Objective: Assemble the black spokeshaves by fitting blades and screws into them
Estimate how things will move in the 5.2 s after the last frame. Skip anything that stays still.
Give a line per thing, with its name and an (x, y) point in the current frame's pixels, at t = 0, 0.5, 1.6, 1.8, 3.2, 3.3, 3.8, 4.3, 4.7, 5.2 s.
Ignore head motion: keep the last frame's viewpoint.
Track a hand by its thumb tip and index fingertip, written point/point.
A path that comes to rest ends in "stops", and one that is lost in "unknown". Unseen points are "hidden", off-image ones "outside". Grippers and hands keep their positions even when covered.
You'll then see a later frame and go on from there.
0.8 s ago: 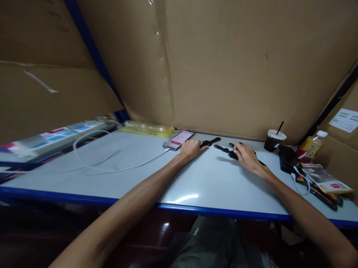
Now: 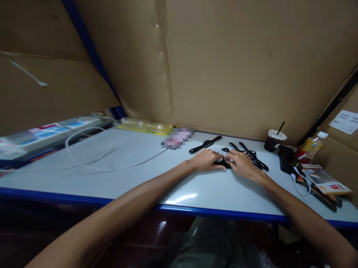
right hand: (230, 161)/(225, 162) (237, 157)/(228, 159) (235, 157)/(227, 160) (233, 159)/(227, 164) (233, 162)/(229, 166) (234, 161)/(229, 165) (232, 163)/(227, 169) (228, 162)/(226, 161) stops

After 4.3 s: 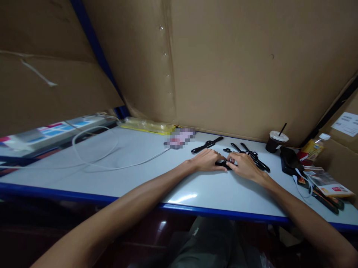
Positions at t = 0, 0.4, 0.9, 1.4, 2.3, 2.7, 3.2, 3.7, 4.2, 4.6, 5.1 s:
left hand: (227, 171)/(224, 163) (227, 170)/(222, 163) (227, 170)/(222, 163) (227, 170)/(223, 164) (226, 170)/(223, 163) (226, 170)/(222, 164) (227, 171)/(221, 162) (227, 171)/(217, 166) stops
right hand: (229, 162)/(227, 162) (228, 161)/(226, 164) (228, 161)/(225, 163) (226, 161)/(225, 164) (227, 162)/(226, 164) (226, 165)/(226, 166) (227, 163)/(228, 164) (228, 162)/(229, 162) (235, 152)/(236, 153) (236, 153)/(235, 154) (240, 151)/(237, 148)

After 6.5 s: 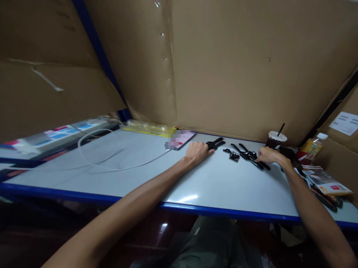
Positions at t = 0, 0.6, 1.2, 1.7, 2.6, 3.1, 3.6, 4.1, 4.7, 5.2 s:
black spokeshave: (253, 156) (254, 154) (253, 152) (235, 158) (226, 170) (226, 169) (226, 169) (226, 169) (226, 168) (223, 168)
left hand: (214, 150)/(204, 152) (207, 139)/(204, 146) (210, 138)/(208, 142) (206, 139)/(214, 134) (210, 147)/(225, 143) (216, 157)/(218, 162) (221, 174)/(220, 180) (221, 175)/(222, 182) (223, 170)/(215, 163) (225, 172)/(216, 169)
right hand: (257, 162)/(261, 162) (258, 161)/(262, 162) (259, 157)/(262, 159) (245, 166)/(250, 163) (238, 178)/(242, 174) (235, 159)/(236, 162) (223, 160)/(225, 167) (222, 160)/(225, 167) (227, 161)/(234, 166) (226, 165)/(230, 168)

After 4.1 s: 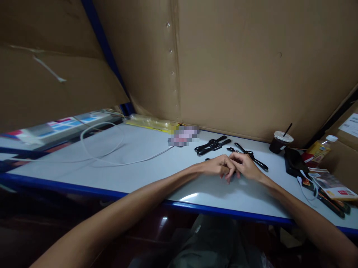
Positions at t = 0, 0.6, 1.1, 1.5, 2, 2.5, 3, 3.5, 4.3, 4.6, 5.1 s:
left hand: (226, 175)/(226, 182) (226, 169)/(218, 162) (228, 171)/(219, 168) stops
right hand: (227, 159)/(229, 166) (231, 161)/(237, 166) (230, 165)/(233, 168) (231, 165)/(233, 167) (233, 165)/(233, 168) (238, 165)/(232, 170) (237, 166)/(232, 172) (236, 163)/(233, 166) (235, 167)/(226, 167) (236, 166)/(231, 168) (233, 165)/(229, 163)

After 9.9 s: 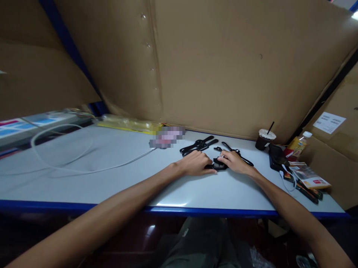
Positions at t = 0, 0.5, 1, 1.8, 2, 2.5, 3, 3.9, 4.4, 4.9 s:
black spokeshave: (219, 165) (220, 167) (220, 166) (201, 145) stops
black spokeshave: (236, 153) (236, 153) (236, 153) (237, 154) (236, 153) (238, 152) (238, 147) (219, 170) stops
left hand: (216, 172)/(206, 169) (217, 171)/(206, 170) (217, 171)/(206, 168) (203, 150)/(192, 152) (204, 150)/(192, 153) (203, 151)/(192, 152) (204, 149)/(195, 149) (211, 157)/(206, 161) (215, 162)/(209, 167) (217, 164)/(212, 165)
right hand: (219, 158)/(221, 162) (228, 147)/(229, 154) (228, 150)/(228, 153) (235, 149)/(241, 152) (234, 151)/(240, 151) (235, 149)/(240, 151) (237, 146)/(240, 145) (219, 166)/(224, 168) (223, 166)/(222, 167) unknown

